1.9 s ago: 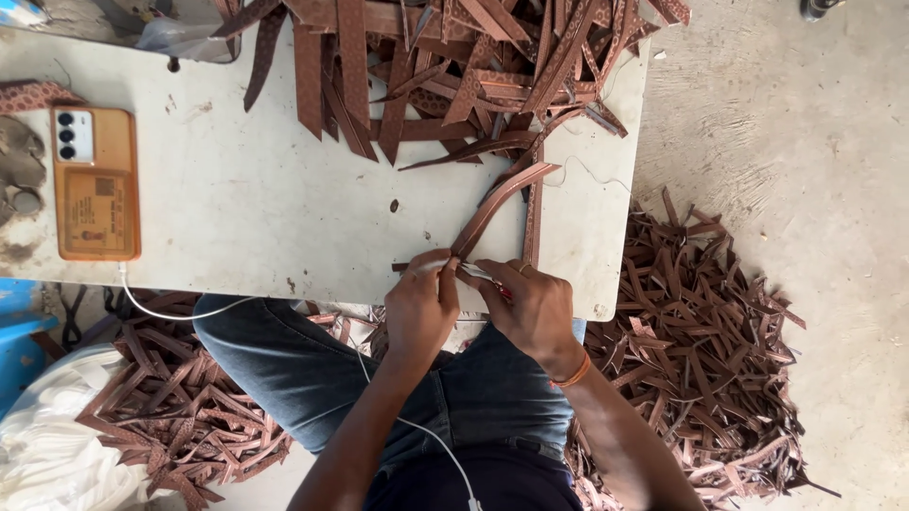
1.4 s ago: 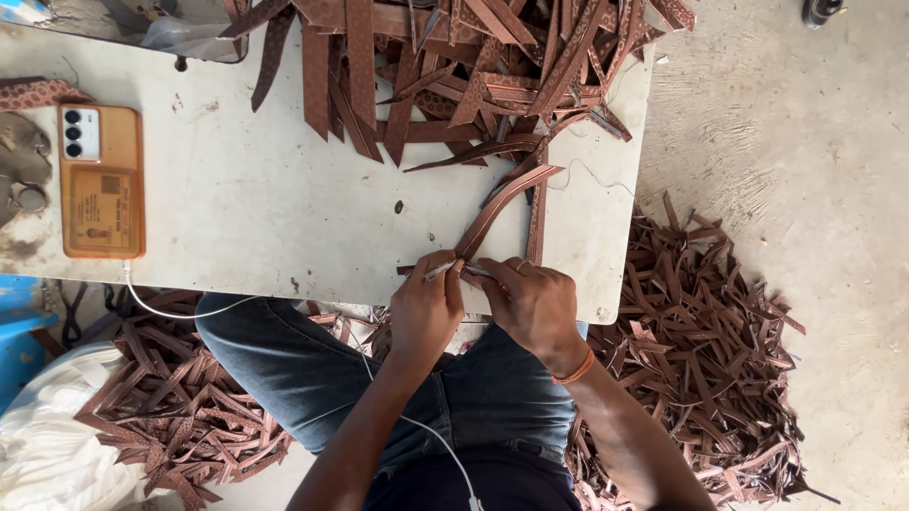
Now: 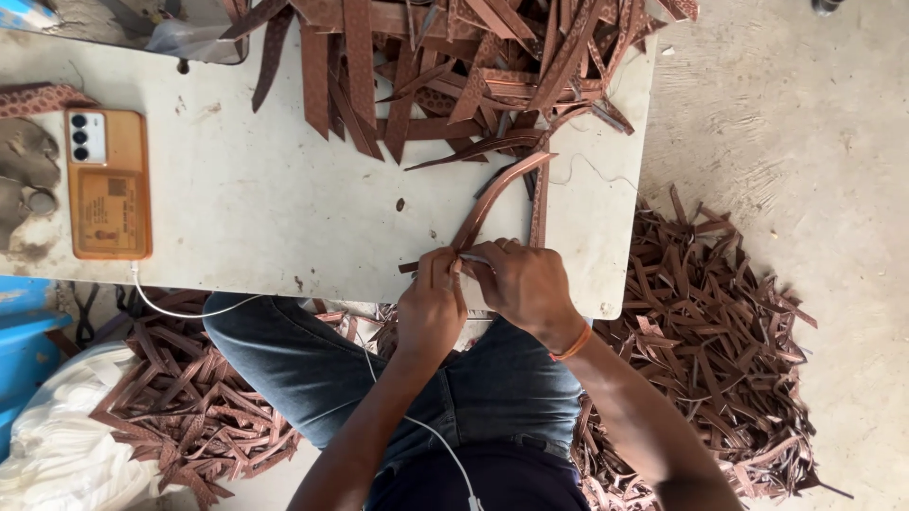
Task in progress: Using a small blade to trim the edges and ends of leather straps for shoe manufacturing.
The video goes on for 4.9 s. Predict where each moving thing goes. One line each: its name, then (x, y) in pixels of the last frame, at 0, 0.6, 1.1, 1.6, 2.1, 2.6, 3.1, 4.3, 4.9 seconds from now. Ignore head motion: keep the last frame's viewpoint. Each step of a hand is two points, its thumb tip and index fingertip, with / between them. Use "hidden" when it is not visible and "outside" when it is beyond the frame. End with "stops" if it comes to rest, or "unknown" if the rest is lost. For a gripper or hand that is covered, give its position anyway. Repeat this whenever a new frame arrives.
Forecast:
small metal thread snips with red handle: (479, 260) (474, 266) (473, 265) (468, 261) (464, 258) (466, 259) (461, 258) (479, 288) (536, 280)
brown stitched leather strap: (473, 221) (469, 227) (465, 229) (465, 228) (462, 228) (458, 223) (455, 227) (452, 251) hidden
left hand: (455, 269)/(451, 263) (439, 262)/(438, 261) (428, 255)/(429, 257) (428, 250)/(431, 252) (426, 252)/(430, 254) (420, 256)/(422, 250) (409, 249)/(416, 252) (403, 274)/(414, 272) (394, 359)/(396, 344)
right hand: (472, 266)/(478, 261) (469, 274)/(479, 263) (469, 273)/(476, 265) (464, 268)/(474, 264) (460, 260)/(468, 254) (461, 264)/(469, 257) (454, 263)/(465, 260) (452, 287)/(468, 265) (397, 389)/(385, 350)

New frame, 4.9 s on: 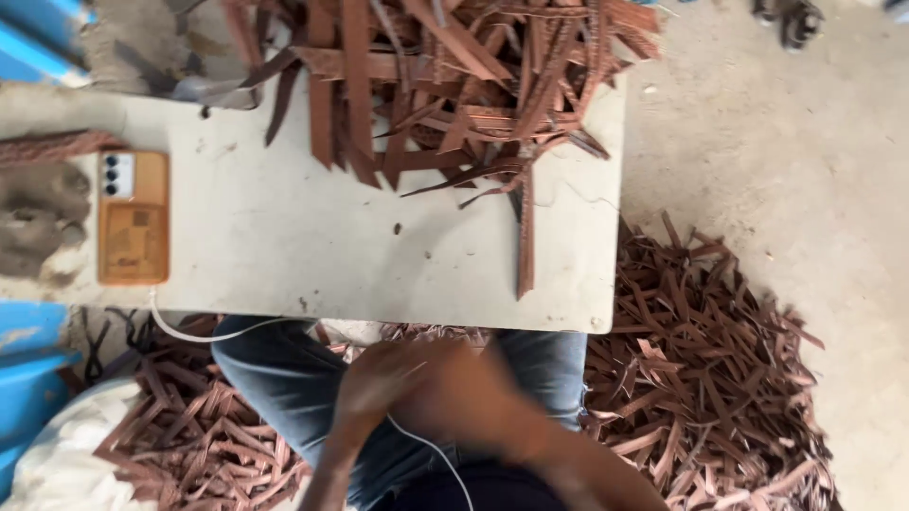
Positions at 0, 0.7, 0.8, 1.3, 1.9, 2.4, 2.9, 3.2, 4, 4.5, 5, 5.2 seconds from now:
small metal thread snips with red handle: (530, 288) (591, 278) (571, 299) (529, 314) (515, 311) (513, 294) (498, 296) (523, 303) (485, 289) (481, 289) (486, 287) (487, 283)
brown stitched leather strap: (525, 220) (511, 262) (466, 288) (448, 291) (460, 254) (466, 257) (468, 257) (470, 260) stops
left hand: (398, 372)/(400, 358) (445, 328)/(443, 315) (454, 316)/(456, 299) (467, 302)/(499, 299) (457, 289)/(459, 271) (484, 297)/(467, 278) (464, 279)/(456, 282) (460, 282)/(458, 282) (469, 284)/(463, 285) (462, 281)/(460, 283) (467, 283)/(464, 284) (469, 284)/(465, 282)
right hand: (401, 386)/(390, 349) (572, 272)/(570, 250) (550, 282)/(538, 263) (514, 306)/(500, 290) (509, 314)/(505, 292) (495, 293)/(500, 275) (493, 290)/(498, 280) (494, 302)/(506, 279) (485, 296)/(491, 285) (487, 295)/(489, 286) (491, 294)/(495, 283) (493, 290)/(496, 282)

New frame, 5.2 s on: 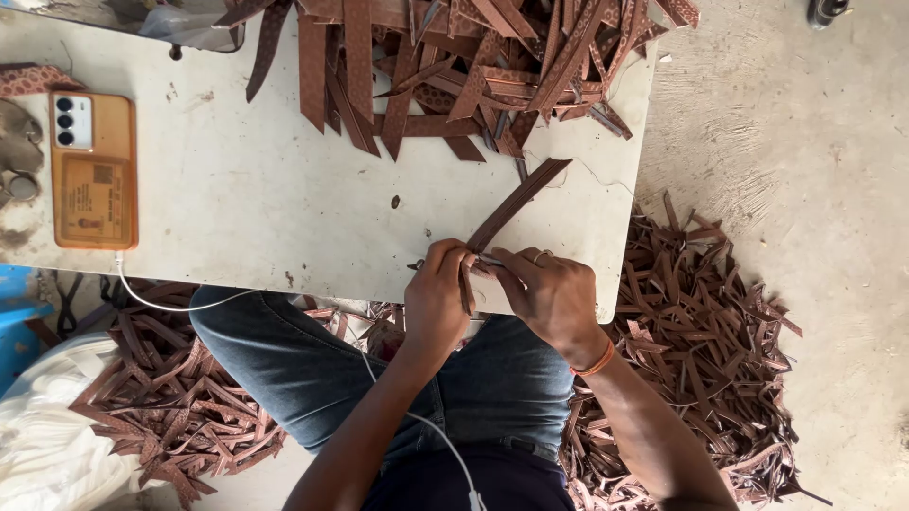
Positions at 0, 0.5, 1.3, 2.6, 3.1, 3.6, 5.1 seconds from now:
left hand: (471, 259)/(466, 256) (462, 260)/(460, 263) (448, 248)/(456, 253) (449, 255)/(443, 259) (440, 255)/(437, 258) (449, 259)/(442, 260) (430, 253)/(433, 261)
right hand: (497, 268)/(500, 258) (489, 263)/(492, 259) (492, 267)/(491, 261) (486, 274)/(494, 268) (479, 271)/(487, 264) (479, 266)/(490, 263) (466, 267)/(487, 262)

